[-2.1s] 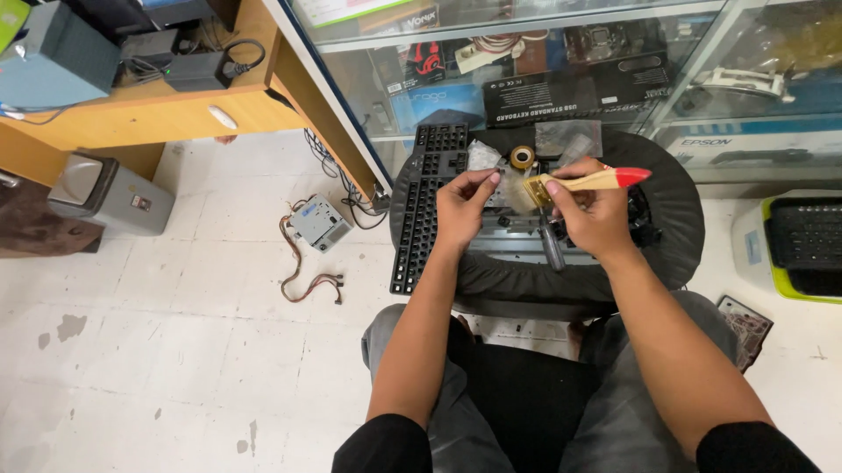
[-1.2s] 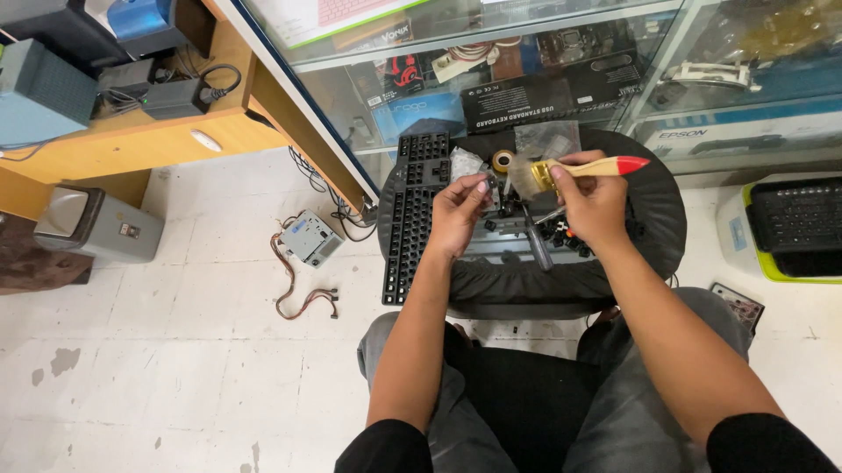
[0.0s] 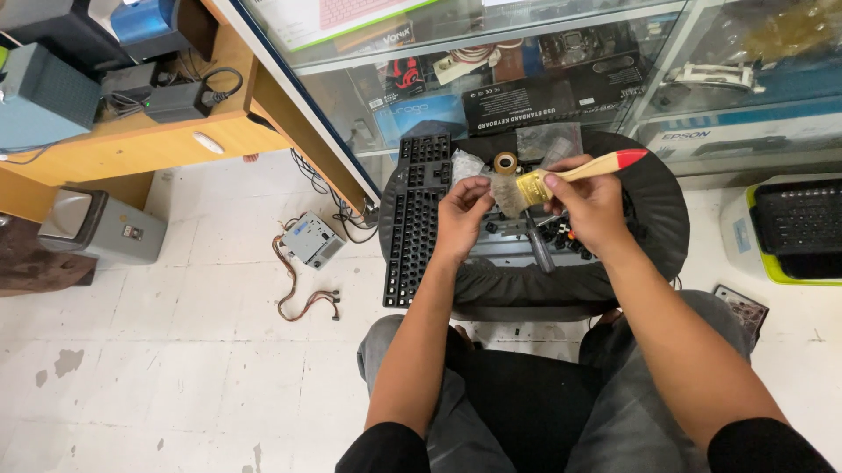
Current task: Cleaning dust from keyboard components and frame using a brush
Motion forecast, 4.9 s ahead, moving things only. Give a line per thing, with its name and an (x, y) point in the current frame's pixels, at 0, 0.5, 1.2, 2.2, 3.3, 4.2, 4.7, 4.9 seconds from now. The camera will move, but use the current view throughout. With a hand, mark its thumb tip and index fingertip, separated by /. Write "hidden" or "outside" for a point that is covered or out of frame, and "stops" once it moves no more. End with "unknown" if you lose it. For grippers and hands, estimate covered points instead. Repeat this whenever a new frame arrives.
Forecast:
wooden paintbrush with red tip: (568, 176) (575, 170) (576, 182) (566, 175) (690, 154) (697, 158) (698, 153) (690, 152)
black keycap: (492, 194) (498, 194) (501, 206) (487, 185) (565, 220) hidden hidden hidden
left hand: (492, 192)/(489, 181) (499, 197)/(484, 187) (502, 203)/(488, 200) (482, 186)/(457, 200) (570, 221)/(559, 217) (508, 227)/(500, 211) (512, 222)/(507, 213) (511, 226)/(499, 206)
right hand: (546, 176)/(550, 166) (555, 169)/(560, 162) (555, 182)/(557, 174) (549, 170)/(550, 166) (675, 139)/(675, 146) (681, 145)/(687, 146) (681, 140)/(686, 141) (674, 139)/(678, 140)

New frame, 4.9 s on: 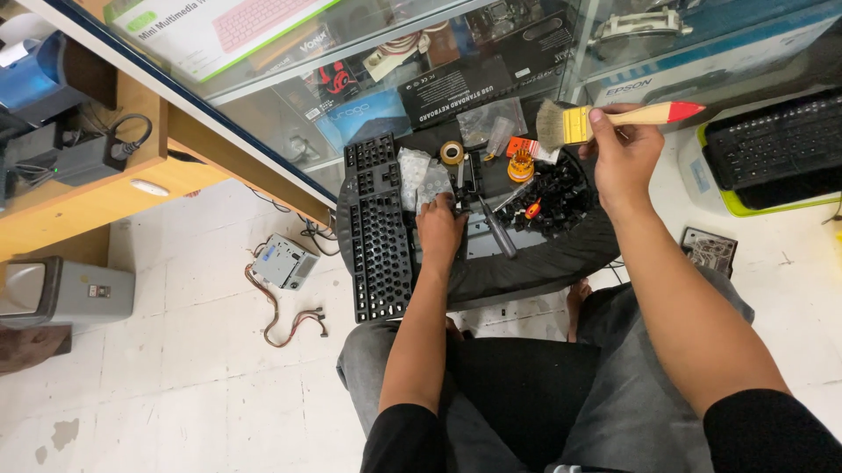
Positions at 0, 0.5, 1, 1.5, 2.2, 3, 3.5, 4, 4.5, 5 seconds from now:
wooden paintbrush with red tip: (614, 120) (562, 136) (485, 176) (476, 181) (473, 191) (492, 182) (518, 173) (522, 179) (544, 161) (526, 169)
black keycap: hidden (455, 191) (430, 198) (419, 204) (419, 197) (429, 194) (448, 184) (459, 185) stops
left hand: (466, 218)/(450, 200) (463, 192)/(447, 190) (429, 199)/(429, 198) (422, 206)/(415, 200) (419, 200)/(417, 193) (434, 194)/(439, 187) (446, 185)/(450, 181) (463, 187)/(458, 178) (466, 193)/(461, 186) (459, 191)/(455, 184)
right hand: (596, 110)/(601, 110) (544, 131)/(549, 129) (462, 179)/(468, 170) (454, 186)/(458, 177) (457, 196)/(457, 183) (471, 187)/(476, 175) (502, 176)/(504, 161) (505, 183)/(507, 168) (519, 162)/(524, 149) (507, 173)/(511, 159)

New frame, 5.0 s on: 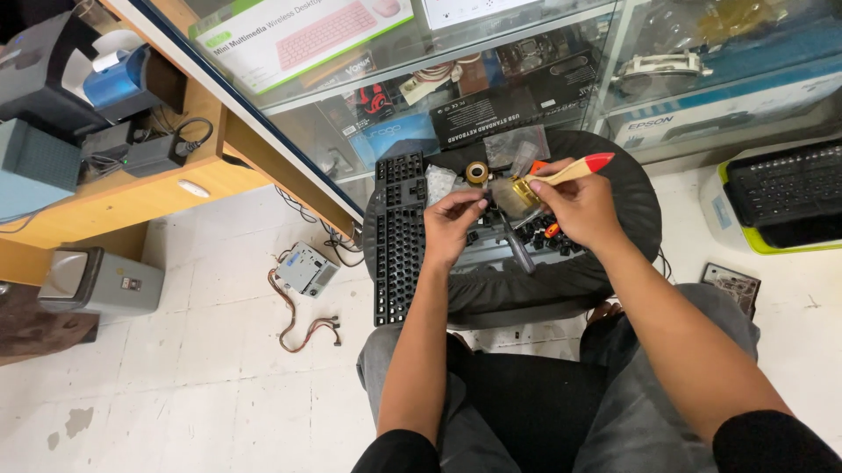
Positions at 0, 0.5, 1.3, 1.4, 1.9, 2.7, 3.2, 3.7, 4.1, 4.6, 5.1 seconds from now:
wooden paintbrush with red tip: (551, 181) (572, 175) (609, 154) (610, 150) (607, 148) (560, 157) (520, 188) (506, 196) (525, 182) (529, 182) (550, 177)
black keycap: hidden hidden hidden hidden hidden (465, 217) (453, 204) (452, 204) (456, 207) (471, 208) (474, 197)
left hand: (486, 200)/(483, 193) (491, 202)/(479, 191) (547, 223)/(539, 204) (543, 223)/(536, 203) (472, 237)/(466, 228) (465, 219)/(462, 215) (451, 208)/(456, 202) (448, 207)/(451, 200) (453, 208)/(453, 200) (468, 209)/(469, 202) (472, 200)/(475, 194)
right hand: (533, 184)/(537, 171) (547, 171)/(550, 163) (592, 145)/(596, 144) (592, 144)/(596, 142) (589, 139)/(594, 137) (541, 152)/(546, 148) (496, 189)/(503, 174) (490, 198)/(494, 188) (504, 185)/(508, 174) (514, 181)/(519, 172) (530, 179)/(533, 169)

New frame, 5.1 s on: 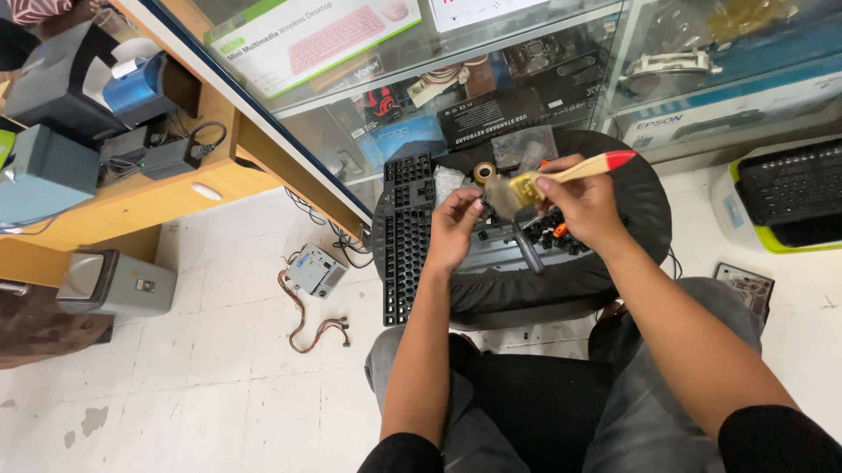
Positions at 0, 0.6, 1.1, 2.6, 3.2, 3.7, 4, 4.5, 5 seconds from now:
wooden paintbrush with red tip: (558, 177) (568, 175) (621, 148) (601, 146) (508, 185) (497, 188) (500, 183) (511, 182) (610, 145)
left hand: (480, 201)/(483, 195) (485, 198)/(488, 192) (541, 226)/(537, 220) (483, 243)/(481, 239) (452, 216)/(451, 210) (447, 213)/(449, 208) (444, 211)/(449, 206) (456, 214)/(462, 206) (513, 214)/(511, 209)
right hand: (538, 179)/(541, 169) (545, 177)/(551, 162) (602, 139)/(609, 136) (582, 138)/(589, 137) (488, 190)/(492, 182) (483, 192)/(486, 181) (487, 184)/(490, 173) (491, 185)/(494, 177) (594, 138)/(599, 137)

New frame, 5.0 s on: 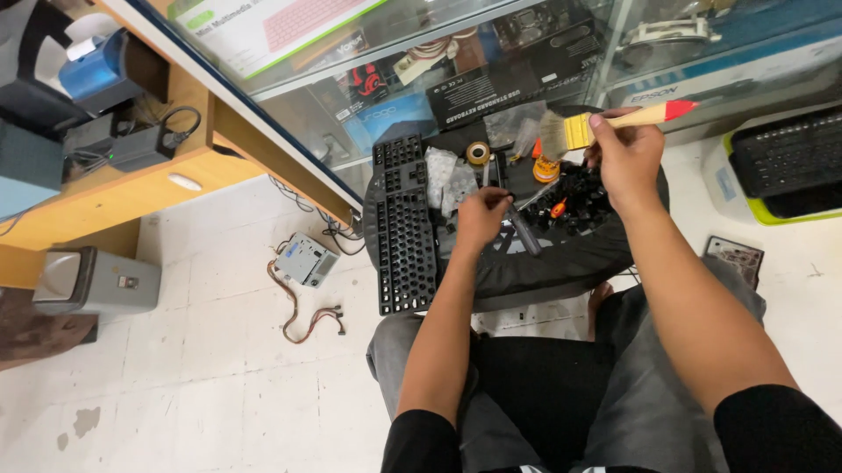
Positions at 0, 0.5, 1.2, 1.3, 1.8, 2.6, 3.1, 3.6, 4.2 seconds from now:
wooden paintbrush with red tip: (612, 124) (650, 121) (608, 131) (585, 138) (518, 166) (500, 162) (499, 158) (517, 157) (540, 154)
black keycap: hidden hidden (492, 184) (485, 174) (457, 183) (438, 200) (443, 196) (451, 192) (464, 183)
left hand: (509, 197)/(506, 192) (480, 196)/(479, 189) (492, 187)/(489, 184) (484, 175)/(484, 171) (451, 187)/(456, 182) (435, 201)/(436, 195) (438, 198)/(435, 192) (448, 194)/(441, 193) (460, 186)/(448, 185)
right hand: (595, 117)/(600, 116) (632, 111)/(636, 113) (589, 127)/(592, 126) (568, 137)/(573, 134) (506, 167)/(510, 157) (478, 167)/(481, 155) (483, 162)/(488, 152) (496, 158)/(499, 146) (520, 157)/(523, 141)

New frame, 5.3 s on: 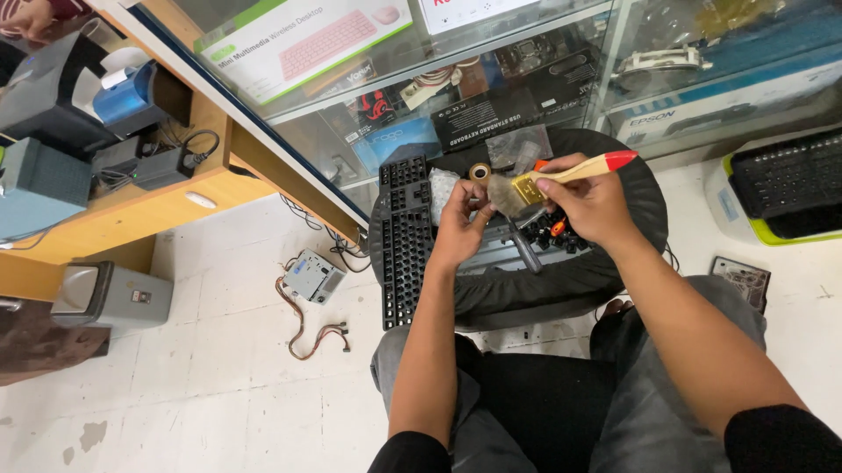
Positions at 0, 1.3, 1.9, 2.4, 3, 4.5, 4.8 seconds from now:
wooden paintbrush with red tip: (560, 177) (629, 155) (623, 159) (577, 174) (542, 175) (516, 186) (537, 182)
black keycap: hidden hidden hidden (504, 197) (486, 200) (456, 198) (472, 192)
left hand: (492, 201)/(480, 200) (470, 194)/(471, 187) (497, 209)/(489, 201) (515, 199)/(497, 187) (480, 204)/(481, 194) (454, 199)/(452, 195) (470, 195)/(468, 190)
right hand: (539, 182)/(544, 168) (610, 150)/(616, 146) (604, 155)/(610, 149) (557, 175)/(562, 163) (523, 176)/(528, 168) (497, 190)/(500, 178) (523, 186)/(525, 174)

